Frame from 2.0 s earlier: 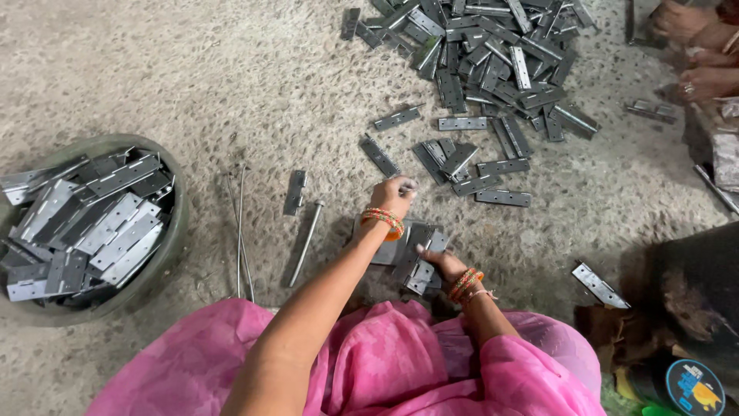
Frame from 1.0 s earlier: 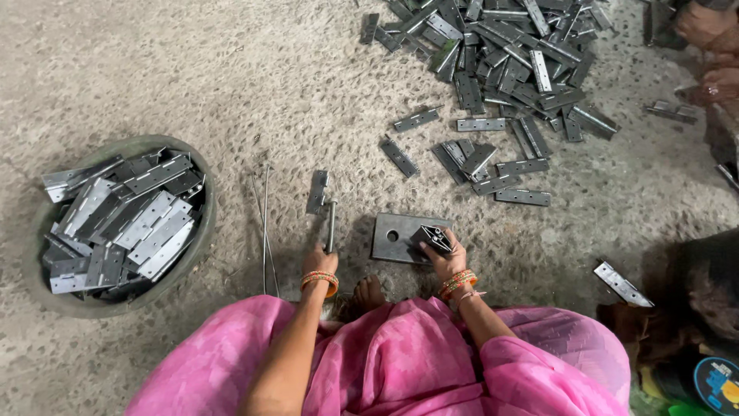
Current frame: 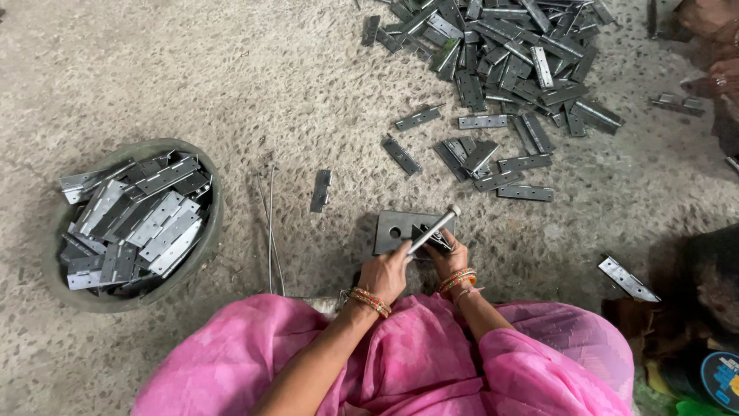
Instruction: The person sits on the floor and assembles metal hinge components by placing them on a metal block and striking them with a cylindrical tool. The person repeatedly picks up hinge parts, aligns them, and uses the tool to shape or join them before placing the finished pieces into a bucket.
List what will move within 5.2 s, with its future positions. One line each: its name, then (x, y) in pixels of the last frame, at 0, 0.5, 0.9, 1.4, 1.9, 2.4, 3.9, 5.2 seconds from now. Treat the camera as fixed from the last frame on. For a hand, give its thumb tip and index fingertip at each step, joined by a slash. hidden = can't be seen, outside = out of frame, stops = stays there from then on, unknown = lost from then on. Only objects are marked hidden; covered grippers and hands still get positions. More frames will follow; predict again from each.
long steel bolt used as a hammer: (426, 236) (416, 225) (419, 217) (414, 219) (418, 232) (406, 226) (362, 241) (362, 241)
stack of metal hinges: (434, 238) (437, 234) (439, 235) (438, 235) (440, 236) (439, 235) outside hidden
left hand: (408, 257)/(409, 240) (397, 243)/(397, 224) (400, 249)/(399, 231) (397, 250)/(395, 233) (402, 256)/(400, 241) (393, 246)/(391, 240) (329, 261)/(321, 250) (363, 264)/(364, 256)
right hand: (424, 242)/(427, 227) (425, 241)/(430, 228) (427, 241)/(432, 228) (427, 241)/(431, 230) (429, 240)/(433, 229) (428, 240)/(433, 227) outside (549, 211)/(550, 202)

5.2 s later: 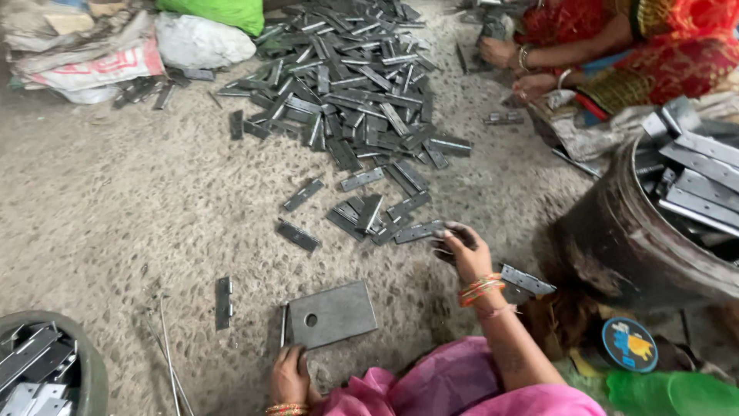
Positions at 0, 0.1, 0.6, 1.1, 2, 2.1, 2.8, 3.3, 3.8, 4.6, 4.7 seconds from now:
steel hinge: (527, 281) (527, 281) (522, 276) (451, 258) (310, 269) (299, 270) (352, 295) (353, 290) (356, 295) (321, 290) (329, 300)
left hand: (303, 352)/(301, 343) (306, 351)/(306, 342) (316, 350)/(316, 340) (350, 328)/(345, 310) (330, 292)/(320, 291) (320, 293)/(308, 290) (359, 315)/(354, 305) (354, 320)/(353, 311) (349, 312)/(347, 309) (325, 316)/(327, 321) (326, 320)/(330, 325)
right hand: (448, 236)/(446, 227) (473, 227)/(474, 218) (528, 285)/(539, 267) (459, 260)/(458, 246) (384, 262)/(381, 254) (379, 268)/(377, 260) (358, 289)/(363, 292) (366, 284)/(363, 296) (374, 279)/(375, 288) (387, 250)/(375, 256) (384, 250)/(374, 255)

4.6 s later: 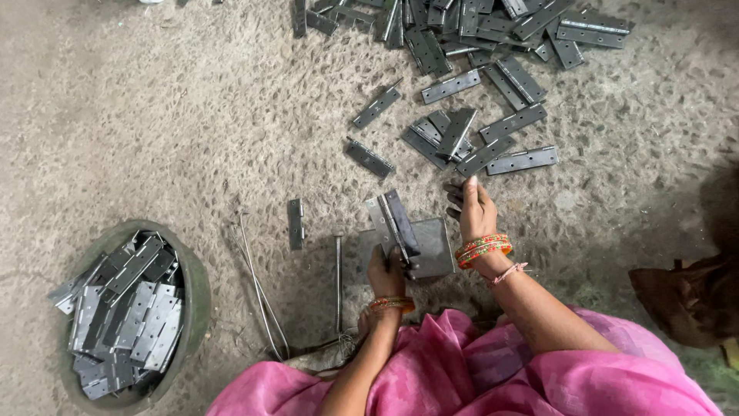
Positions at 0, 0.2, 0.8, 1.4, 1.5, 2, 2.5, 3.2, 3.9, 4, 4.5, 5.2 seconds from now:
steel hinge: (394, 224) (402, 235) (409, 238) (434, 239) (429, 244) (425, 245) (423, 244) (425, 240) (429, 262) (429, 262) (429, 262) hidden
steel hinge: (368, 158) (368, 158) (368, 158) (368, 158) (368, 158) (371, 159) (364, 170) (364, 221) (392, 239) (405, 240) (409, 240) (407, 250)
left hand: (396, 245)/(398, 249) (397, 248)/(401, 253) (404, 249)/(409, 259) (387, 198)/(383, 186) (378, 187)/(377, 168) (370, 162)/(374, 148) (358, 179)/(355, 177) (369, 228)/(362, 229) (377, 240)/(390, 253) (386, 246)/(400, 263) (404, 254)/(413, 247) (396, 259)/(409, 260)
right hand: (474, 180)/(457, 185) (469, 180)/(457, 183) (457, 190)/(452, 196) (442, 233)/(447, 225) (438, 240)/(443, 234) (441, 239)/(442, 232) (435, 234)/(436, 227) (434, 215)/(432, 209) (415, 215)/(415, 210) (410, 213)/(405, 210) (411, 225)/(412, 211) (421, 227)/(424, 210)

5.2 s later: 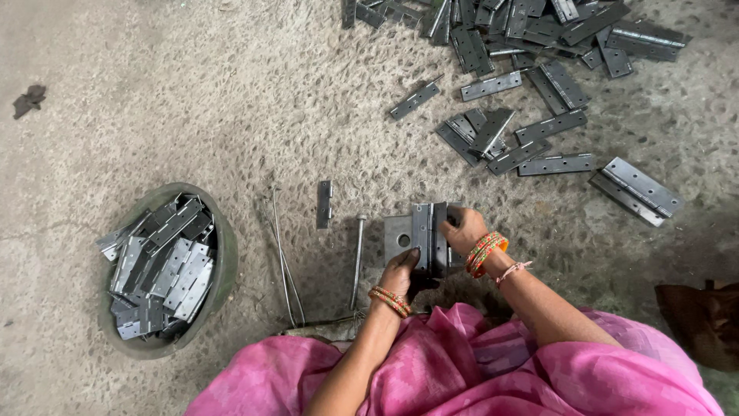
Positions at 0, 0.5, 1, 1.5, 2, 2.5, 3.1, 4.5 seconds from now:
steel hinge: (430, 237) (445, 234) (445, 211) (445, 227) stops
steel hinge: (517, 156) (517, 156) (517, 156) (522, 155) (481, 193) (368, 192) (399, 223) (461, 249)
left hand: (415, 251)/(427, 254) (412, 248)/(411, 238) (460, 237)/(456, 223) (501, 178)/(506, 161) (469, 197)/(471, 204) (383, 208)/(371, 201) (398, 239)/(388, 231) (458, 277)/(453, 257)
right hand: (443, 223)/(448, 208) (458, 219)/(463, 206) (474, 194)/(480, 177) (586, 166)/(589, 144) (559, 162)/(559, 144) (510, 173)/(504, 160) (489, 181)/(482, 171) (481, 241)/(472, 250)

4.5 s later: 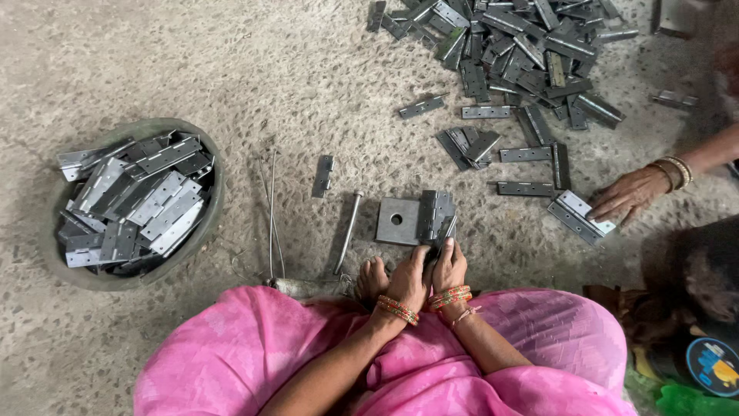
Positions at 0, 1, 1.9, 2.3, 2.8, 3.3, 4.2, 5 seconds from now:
steel hinge: (440, 237) (430, 251) (417, 218) (417, 209) stops
steel hinge: (482, 146) (482, 146) (482, 146) (482, 144) (489, 156) (430, 202) (385, 198) (428, 224)
left hand: (429, 264)/(428, 246) (412, 251)/(408, 247) (415, 263)/(414, 247) (417, 244)/(414, 237) (419, 237)/(418, 225) (421, 233)/(427, 237) (383, 222)/(374, 208) (416, 239)/(410, 233)
right hand: (450, 239)/(439, 248) (449, 242)/(450, 240) (499, 202)/(507, 196) (475, 157)/(496, 154) (486, 187)/(508, 175) (439, 226)/(443, 218) (453, 230)/(450, 221) (438, 231)/(434, 230)

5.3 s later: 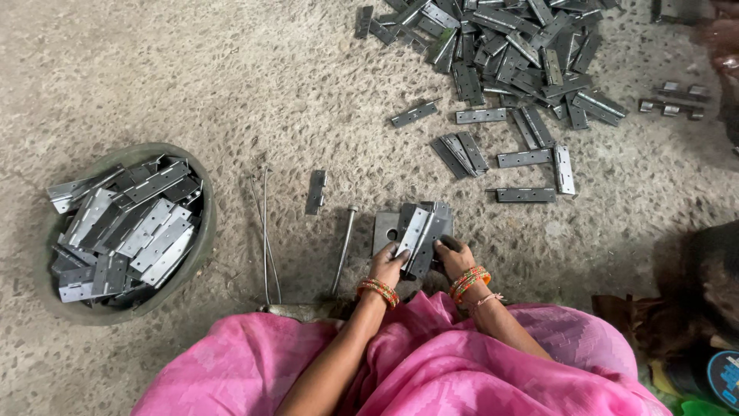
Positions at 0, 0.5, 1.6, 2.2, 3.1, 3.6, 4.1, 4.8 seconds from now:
long steel bolt used as a hammer: (344, 250) (344, 250) (344, 250) (344, 250) (348, 240) (346, 237) (317, 199) (376, 200)
steel hinge: (421, 239) (424, 232) (458, 225) (450, 207) (443, 226) stops
left hand: (408, 249)/(409, 246) (398, 253)/(401, 242) (450, 256)/(444, 234) (441, 233)/(426, 211) (344, 259)/(338, 251) (347, 257)/(342, 256) (347, 227)/(347, 216) (388, 239)/(387, 230)
right hand: (435, 239)/(432, 235) (449, 235)/(452, 231) (451, 229)/(465, 238) (444, 222)/(455, 212) (433, 235)/(440, 222) (429, 236)/(436, 224) stops

